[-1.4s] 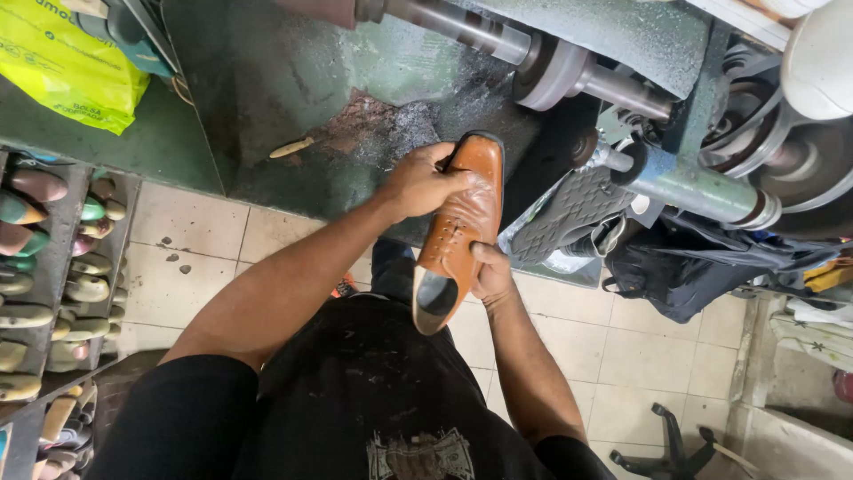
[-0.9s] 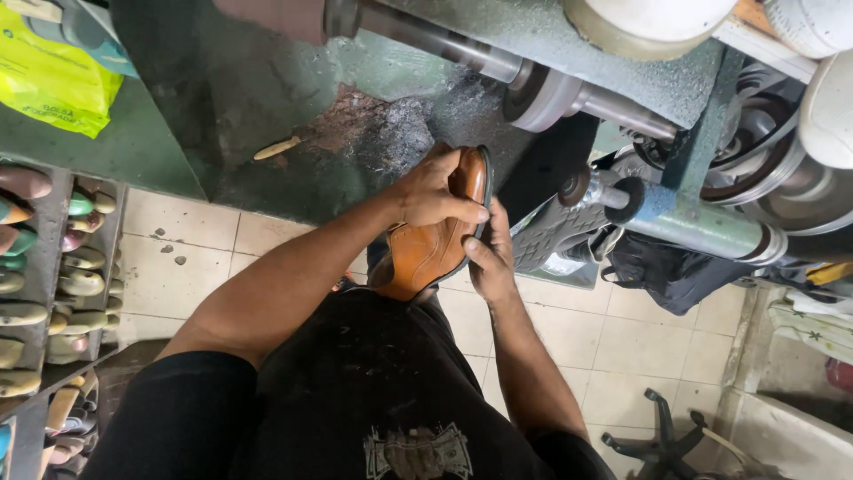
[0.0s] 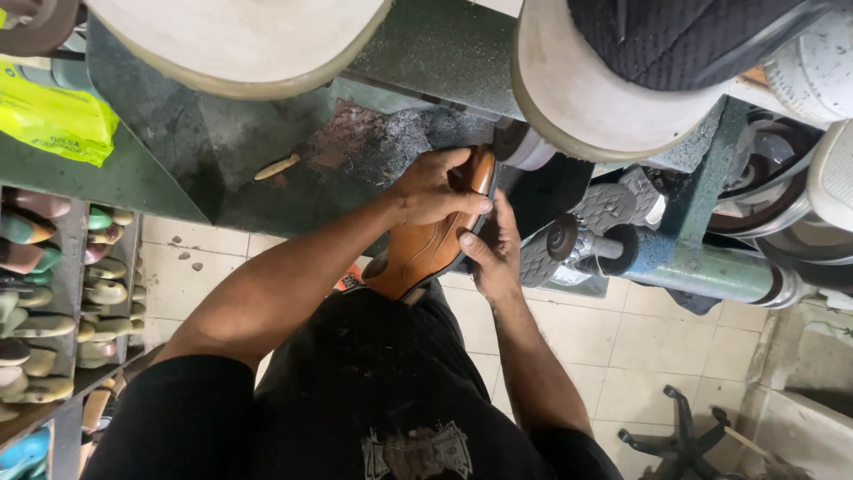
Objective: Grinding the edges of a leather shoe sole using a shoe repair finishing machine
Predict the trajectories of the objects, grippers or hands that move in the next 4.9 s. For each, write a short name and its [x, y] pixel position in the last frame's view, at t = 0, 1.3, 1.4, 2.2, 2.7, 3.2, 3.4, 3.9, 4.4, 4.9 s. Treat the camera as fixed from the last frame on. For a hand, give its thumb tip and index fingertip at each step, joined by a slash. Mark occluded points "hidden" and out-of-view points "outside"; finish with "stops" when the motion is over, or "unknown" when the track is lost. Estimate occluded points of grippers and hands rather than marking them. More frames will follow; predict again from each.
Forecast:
brown leather dress shoe: [426, 235] [423, 239] [423, 236] [423, 247] [424, 232] [425, 243] [424, 249] [422, 244] [420, 230] [429, 254]
left hand: [492, 207]/[484, 176] [489, 214]/[480, 173] [490, 210]/[483, 172] [488, 227]/[482, 172] [490, 205]/[480, 161] [489, 220]/[482, 172] [487, 233]/[486, 172] [487, 226]/[483, 160] [483, 207]/[476, 158] [487, 240]/[476, 180]
right hand: [462, 232]/[492, 181] [460, 242]/[490, 189] [459, 238]/[491, 185] [457, 256]/[491, 196] [458, 234]/[488, 183] [457, 252]/[491, 193] [454, 257]/[494, 192] [450, 250]/[489, 185] [451, 233]/[484, 178] [454, 266]/[491, 198]

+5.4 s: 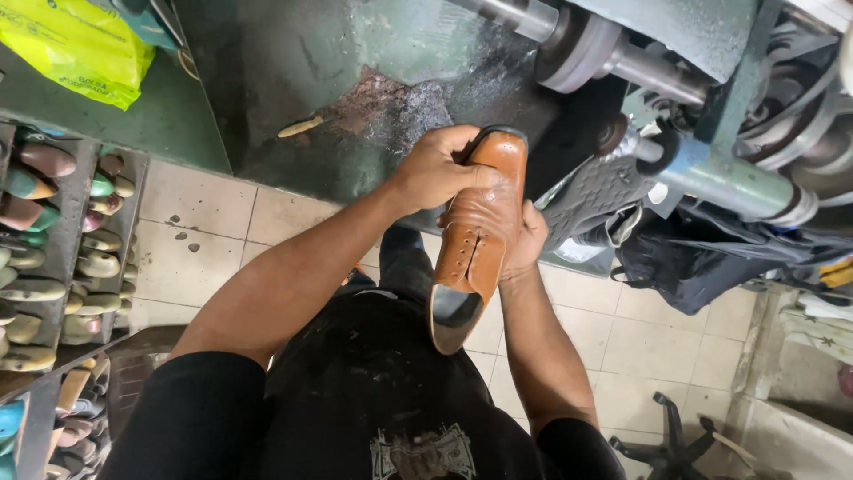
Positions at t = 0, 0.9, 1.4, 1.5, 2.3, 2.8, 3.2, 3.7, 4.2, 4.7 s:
brown leather dress shoe: [480, 235] [497, 299] [490, 287] [485, 279] [530, 232] [546, 225] [553, 225] [544, 228] [512, 227] [450, 211]
left hand: [501, 178]/[497, 150] [510, 248]/[506, 216] [507, 236]/[503, 202] [503, 226]/[500, 193] [523, 178]/[529, 113] [534, 152]/[516, 103] [537, 175]/[524, 108] [532, 160]/[515, 108] [513, 190]/[497, 130] [511, 179]/[496, 126]
right hand: [523, 206]/[488, 185] [524, 296]/[527, 257] [509, 281]/[523, 241] [506, 272]/[519, 233] [546, 197]/[492, 181] [557, 185]/[494, 199] [567, 187]/[500, 193] [555, 199]/[489, 200] [527, 210]/[525, 187] [479, 230]/[505, 172]

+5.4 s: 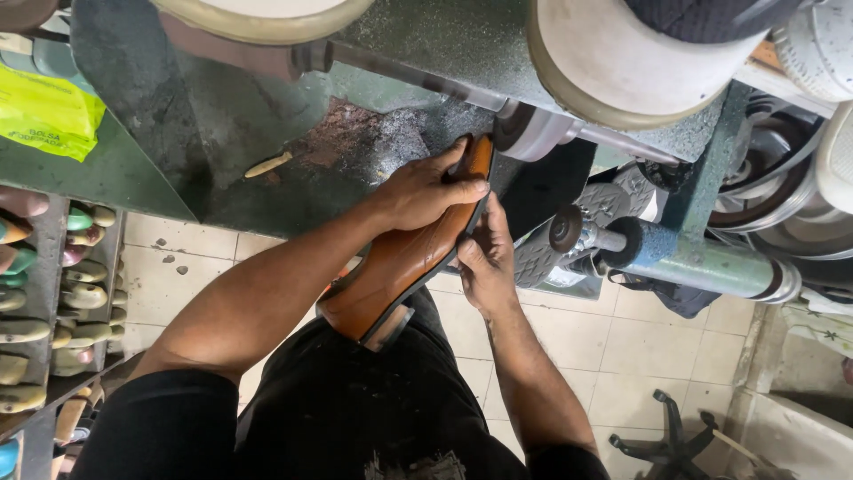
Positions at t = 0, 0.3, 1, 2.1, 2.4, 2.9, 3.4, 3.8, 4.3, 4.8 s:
brown leather dress shoe: [413, 251] [409, 253] [402, 253] [399, 270] [426, 252] [433, 230] [427, 222] [437, 228] [428, 232] [428, 232]
left hand: [489, 184]/[465, 138] [488, 184]/[465, 138] [484, 176]/[462, 136] [479, 214]/[471, 153] [461, 251]/[465, 170] [469, 222]/[476, 148] [465, 209]/[470, 141] [469, 221]/[479, 148] [470, 213]/[472, 143] [470, 214]/[474, 144]
right hand: [467, 244]/[484, 189] [466, 245]/[480, 188] [467, 241]/[468, 194] [456, 278]/[471, 224] [457, 267]/[476, 216] [456, 238]/[485, 180] [457, 224]/[480, 173] [459, 237]/[483, 189] [460, 229]/[480, 185] [457, 231]/[477, 185]

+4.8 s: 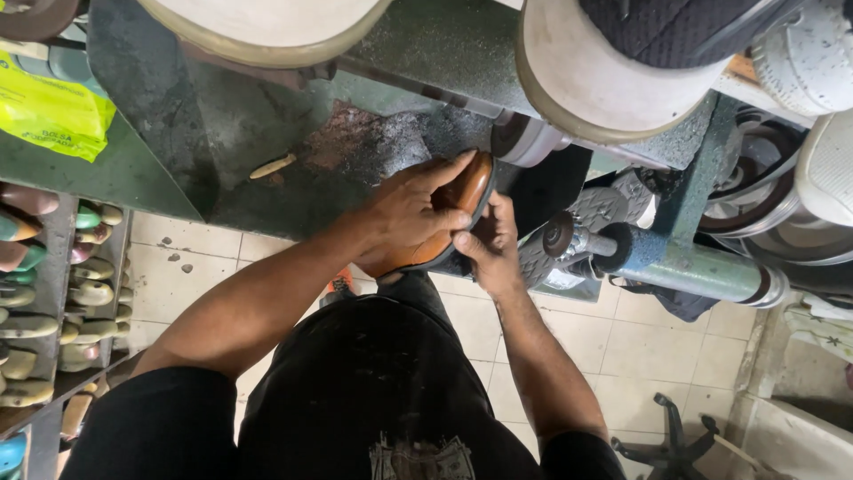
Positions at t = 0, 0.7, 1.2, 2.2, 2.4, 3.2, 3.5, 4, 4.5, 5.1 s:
brown leather dress shoe: [429, 232] [419, 266] [425, 249] [421, 264] [428, 250] [425, 263] [412, 315] [418, 273] [422, 254] [445, 222]
left hand: [470, 215]/[475, 147] [474, 198]/[461, 152] [490, 161]/[479, 151] [485, 174]/[466, 149] [490, 154]/[470, 138] [485, 169]/[463, 146] [448, 288]/[447, 215] [458, 253]/[452, 177] [467, 219]/[454, 162] [483, 171]/[465, 145]
right hand: [457, 232]/[478, 187] [487, 215]/[465, 200] [493, 184]/[471, 188] [496, 206]/[473, 200] [497, 190]/[473, 192] [488, 200]/[473, 195] [449, 316]/[463, 257] [469, 257]/[466, 225] [475, 237]/[469, 211] [481, 203]/[472, 178]

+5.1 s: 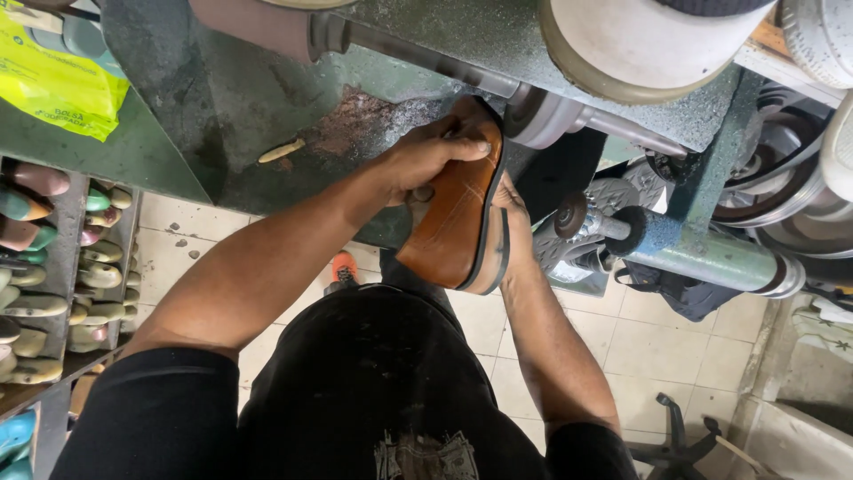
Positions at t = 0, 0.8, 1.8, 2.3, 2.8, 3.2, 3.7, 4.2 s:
brown leather dress shoe: [456, 203] [448, 230] [470, 166] [473, 156] [466, 201] [446, 204] [469, 168] [473, 157]
left hand: [496, 149]/[477, 125] [492, 184]/[464, 135] [495, 109]/[466, 110] [492, 101]/[465, 107] [496, 144]/[466, 123] [460, 153]/[442, 142] [485, 147]/[461, 107] [490, 124]/[466, 90]
right hand: [493, 183]/[484, 159] [499, 206]/[486, 184] [526, 188]/[511, 169] [515, 175]/[496, 149] [509, 214]/[488, 178] [462, 289]/[489, 227] [482, 234]/[515, 184] [484, 208]/[514, 174]

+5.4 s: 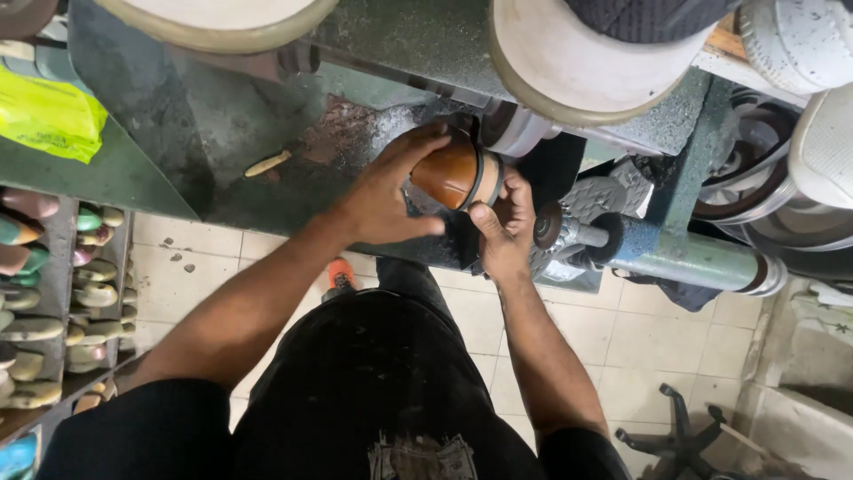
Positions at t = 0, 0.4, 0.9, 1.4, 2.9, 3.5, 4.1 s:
brown leather dress shoe: [453, 169] [451, 166] [452, 166] [447, 187] [464, 229] [466, 211] [479, 210]
left hand: [442, 225]/[444, 136] [448, 185]/[447, 128] [446, 182]/[445, 129] [454, 179]/[455, 140] [473, 137]/[460, 142] [480, 117]/[468, 125] [479, 122]/[474, 128]
right hand: [478, 200]/[498, 170] [476, 188]/[492, 166] [478, 182]/[489, 165] [473, 191]/[487, 168] [471, 183]/[464, 165] [475, 167]/[465, 153] [485, 162]/[469, 153]

